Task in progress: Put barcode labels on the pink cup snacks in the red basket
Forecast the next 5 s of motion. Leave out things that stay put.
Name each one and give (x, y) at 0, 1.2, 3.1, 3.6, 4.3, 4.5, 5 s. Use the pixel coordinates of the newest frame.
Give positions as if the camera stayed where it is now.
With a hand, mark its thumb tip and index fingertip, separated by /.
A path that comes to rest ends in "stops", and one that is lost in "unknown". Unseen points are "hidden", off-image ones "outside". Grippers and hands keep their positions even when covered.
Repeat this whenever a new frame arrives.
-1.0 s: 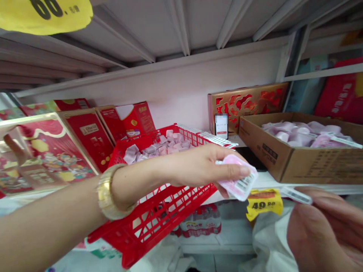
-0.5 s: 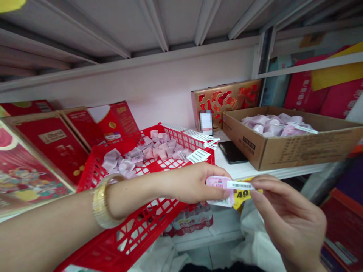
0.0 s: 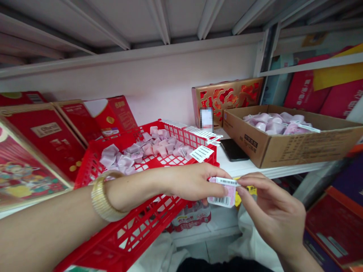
pink cup snack: (222, 193) (219, 196) (278, 113) stops
white barcode label: (227, 181) (224, 186) (283, 108) stops
left hand: (231, 198)/(232, 200) (230, 194)/(230, 207) (282, 98)/(282, 85) (176, 123)/(182, 120) (164, 158)/(166, 156) (164, 157)/(164, 157) (166, 153)/(167, 142)
right hand: (238, 191)/(238, 188) (230, 188)/(230, 193) (291, 97)/(294, 92) (246, 122)/(244, 124) (202, 165)/(204, 158) (199, 166)/(200, 161) (200, 160)/(200, 163)

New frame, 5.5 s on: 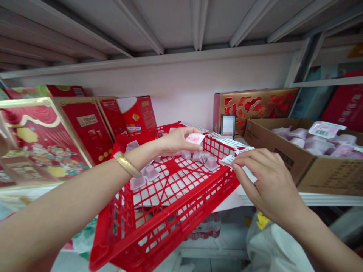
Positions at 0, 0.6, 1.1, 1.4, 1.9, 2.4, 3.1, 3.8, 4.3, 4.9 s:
pink cup snack: (195, 140) (201, 149) (203, 150) (204, 156) (204, 156) (206, 160) (204, 146) (201, 148) (227, 154) (341, 177)
white barcode label: hidden (226, 160) (224, 150) (213, 148) (213, 148) (214, 149) (213, 136) (209, 138) (243, 149) outside
left hand: (202, 152)/(201, 141) (207, 169)/(204, 154) (208, 168)/(207, 154) (212, 167)/(212, 160) (214, 155)/(216, 159) (215, 154)/(219, 160) (211, 142)/(215, 142) (208, 142)/(212, 140) (246, 155)/(241, 154) outside
right hand: (235, 166)/(234, 168) (233, 160)/(232, 165) (234, 151)/(228, 151) (224, 151)/(217, 149) (218, 152)/(214, 149) (215, 151)/(214, 154) (241, 214)/(232, 200) (251, 146)/(245, 135) (284, 172)/(279, 159) outside

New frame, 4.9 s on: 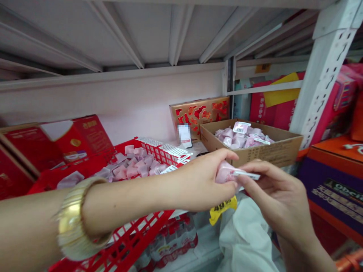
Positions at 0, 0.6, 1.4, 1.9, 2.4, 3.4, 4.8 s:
pink cup snack: hidden hidden hidden hidden hidden (133, 163) (121, 176)
white barcode label: hidden hidden hidden hidden hidden (170, 185) (132, 165)
red plastic basket: (122, 200) (122, 200) (91, 228) (87, 225) stops
left hand: (239, 184)/(241, 164) (158, 173)/(162, 155) outside/(111, 241) (63, 264)/(99, 230) (149, 185)/(152, 177) (128, 157)/(131, 154) (129, 175)/(136, 163)
right hand: (238, 174)/(238, 171) (261, 128)/(267, 123) (206, 179)/(204, 179) (207, 182)/(206, 179) (210, 194)/(211, 189) (182, 185)/(176, 184) (146, 171)/(136, 169)

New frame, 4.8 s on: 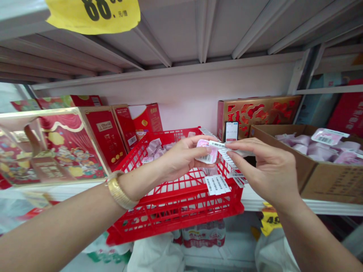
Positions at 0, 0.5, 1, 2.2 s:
pink cup snack: (206, 152) (209, 156) (208, 157) (286, 146)
white barcode label: (218, 144) (216, 146) (217, 148) (296, 137)
left hand: (216, 153)/(217, 144) (214, 148)/(219, 147) (214, 148)/(221, 149) (291, 147)/(296, 137)
right hand: (230, 153)/(223, 149) (227, 153)/(219, 151) (222, 153)/(215, 148) (303, 143)/(295, 145)

